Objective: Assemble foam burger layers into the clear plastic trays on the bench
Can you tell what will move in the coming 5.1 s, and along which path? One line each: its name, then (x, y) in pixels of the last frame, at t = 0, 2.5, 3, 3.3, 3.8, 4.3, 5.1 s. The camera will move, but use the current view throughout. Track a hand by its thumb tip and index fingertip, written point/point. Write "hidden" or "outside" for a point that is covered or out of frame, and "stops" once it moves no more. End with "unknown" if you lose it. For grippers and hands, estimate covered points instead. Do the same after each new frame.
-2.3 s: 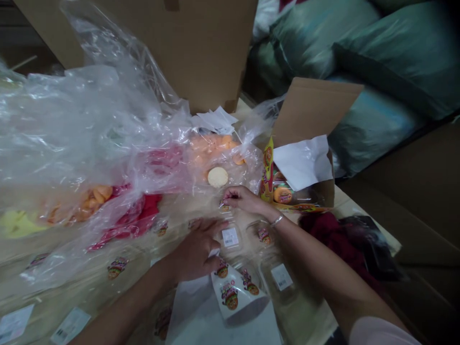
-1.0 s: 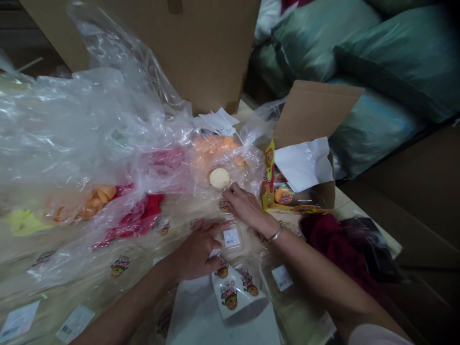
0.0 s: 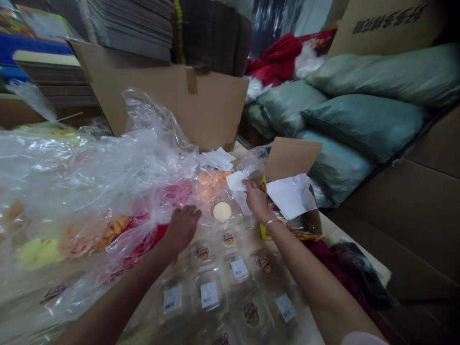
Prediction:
white sheet of burger stickers: (239, 187) (251, 200) stops

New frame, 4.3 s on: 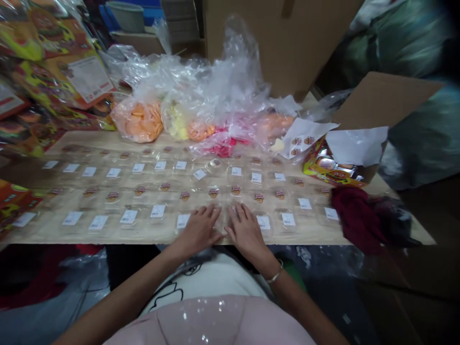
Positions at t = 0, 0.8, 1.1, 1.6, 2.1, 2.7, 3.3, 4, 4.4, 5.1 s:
clear plastic clamshell tray: (212, 209) (217, 213) (215, 201) stops
clear plastic clamshell tray: (237, 207) (239, 218) (239, 209) (239, 210) (236, 207) stops
clear plastic clamshell tray: (184, 210) (184, 210) (184, 210) (184, 210) (181, 210) (182, 210) (179, 210) (180, 213) (182, 208) (188, 200)
left hand: (219, 235)/(220, 212) (222, 237)/(221, 217) (206, 215)/(200, 202) (217, 227)/(220, 219) (202, 227)/(202, 218) (194, 235)/(196, 222) (193, 229)/(189, 216) (169, 211)/(174, 213) (210, 225)/(208, 202) (283, 232)/(286, 212)
right hand: (228, 228)/(228, 211) (235, 240)/(230, 231) (242, 218)/(246, 208) (244, 218)/(247, 207) (254, 223)/(254, 213) (254, 227)/(257, 216) (257, 225)/(257, 215) (281, 221)/(283, 213) (290, 221)/(294, 214) (301, 203)/(308, 195)

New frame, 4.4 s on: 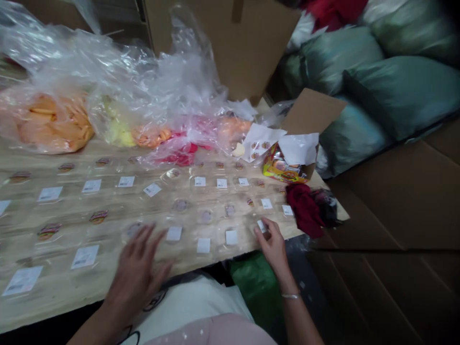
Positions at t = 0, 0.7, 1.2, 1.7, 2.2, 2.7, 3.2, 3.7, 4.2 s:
clear plastic clamshell tray: (131, 244) (140, 234) stops
clear plastic clamshell tray: (257, 220) (252, 214) (248, 214) (249, 214) (249, 214) (249, 214) (252, 215) hidden hidden
clear plastic clamshell tray: (263, 196) (264, 193) (266, 192) (260, 192) (261, 193) (267, 200) (272, 210) stops
clear plastic clamshell tray: (283, 201) (283, 201) (290, 195) (301, 187) (301, 187) (301, 187) (284, 190) (277, 194) (287, 201)
left hand: (172, 258)/(167, 230) (253, 241)/(253, 219) (251, 236)/(249, 219) (254, 236)/(250, 220) (255, 236)/(250, 222) (253, 236)/(249, 221) (259, 239)/(264, 215) (264, 240)/(266, 219) (267, 239)/(270, 215)
right hand: (258, 229)/(261, 220) (265, 208)/(270, 198) (277, 204)/(277, 200) (263, 203)/(266, 201) (261, 201)/(263, 196) (274, 209)/(269, 202) (282, 199)/(284, 196) (279, 200)/(282, 197) (280, 205)/(277, 202)

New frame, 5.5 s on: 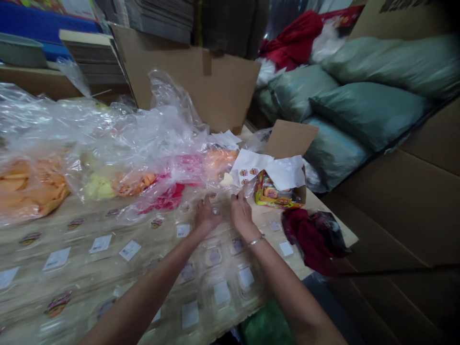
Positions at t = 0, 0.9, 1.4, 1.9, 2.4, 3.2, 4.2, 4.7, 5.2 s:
clear plastic clamshell tray: hidden outside outside outside outside outside (62, 336) outside outside
clear plastic clamshell tray: (231, 206) (240, 211) (244, 213) (244, 213) (244, 213) (244, 213) hidden hidden hidden
clear plastic clamshell tray: (211, 208) (224, 219) (222, 219) (220, 220) (220, 220) (220, 220) hidden hidden hidden
clear plastic clamshell tray: (142, 238) (142, 238) (142, 238) (144, 235) (156, 225) (156, 241) (141, 258) hidden hidden
clear plastic clamshell tray: (106, 230) (106, 230) (106, 230) (106, 230) (106, 230) (106, 230) (106, 230) (102, 236) (80, 249)
left hand: (222, 216)/(212, 196) (206, 221)/(212, 210) (190, 225)/(184, 208) (159, 239)/(161, 224) (156, 218)/(154, 215) (81, 283)/(85, 269) outside outside (64, 273)/(57, 263)
right hand: (236, 204)/(232, 200) (230, 206)/(233, 209) (196, 220)/(195, 222) (186, 223)/(185, 215) (162, 226)/(158, 223) (158, 233)/(153, 230) outside (92, 257)/(97, 243) (88, 257)/(89, 238)

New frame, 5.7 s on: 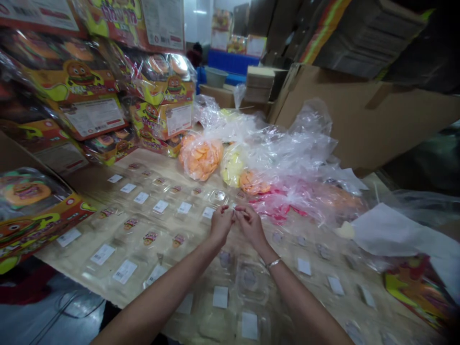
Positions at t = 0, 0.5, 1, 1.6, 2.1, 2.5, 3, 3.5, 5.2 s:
clear plastic clamshell tray: (232, 206) (234, 209) (235, 216) (232, 214) (229, 212) hidden hidden hidden hidden
clear plastic clamshell tray: (190, 200) (190, 200) (190, 200) (190, 200) (188, 198) (187, 209) hidden hidden hidden
clear plastic clamshell tray: (167, 198) (167, 198) (167, 198) (167, 198) (167, 198) (167, 198) (166, 200) (167, 208) hidden
clear plastic clamshell tray: (149, 191) (149, 191) (149, 191) (149, 191) (149, 191) (149, 191) (149, 191) (147, 192) (146, 202)
left hand: (234, 211)/(228, 206) (227, 218)/(223, 205) (225, 222)/(227, 218) (208, 204)/(210, 206) (196, 213)/(192, 200) (176, 202)/(179, 198) (170, 214)/(172, 199) (156, 198)/(159, 192) (126, 173)/(122, 172)
right hand: (238, 213)/(235, 210) (254, 207)/(248, 208) (240, 213)/(237, 220) (213, 212)/(212, 207) (209, 217)/(209, 220) (191, 215)/(191, 211) (193, 212)/(194, 209) (167, 214)/(168, 206) (161, 204)/(159, 201)

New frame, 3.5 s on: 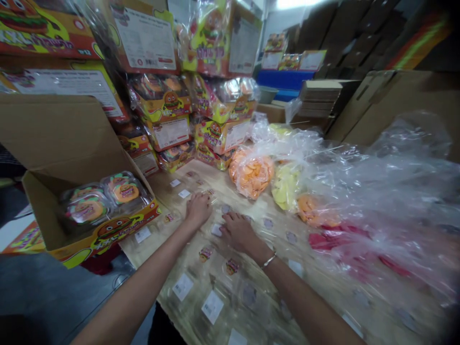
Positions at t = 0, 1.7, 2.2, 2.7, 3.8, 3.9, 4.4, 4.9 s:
clear plastic clamshell tray: (221, 288) hidden hidden hidden (221, 294) (222, 293) (222, 310) (213, 309)
clear plastic clamshell tray: (203, 200) (204, 211) (204, 211) (210, 211) hidden hidden hidden hidden
clear plastic clamshell tray: (183, 178) (182, 180) (185, 180) (189, 181) (188, 188) stops
left hand: (211, 208)/(213, 202) (187, 180)/(184, 178) (187, 179)/(181, 179) (188, 182)/(182, 178) (203, 333)/(182, 309) (207, 344)/(193, 326) outside outside
right hand: (223, 228)/(223, 219) (215, 215)/(213, 211) (216, 211)/(212, 206) (204, 213)/(204, 200) (231, 273)/(231, 261) (233, 272)/(233, 262) (227, 279)/(225, 266) (255, 286)/(245, 267)

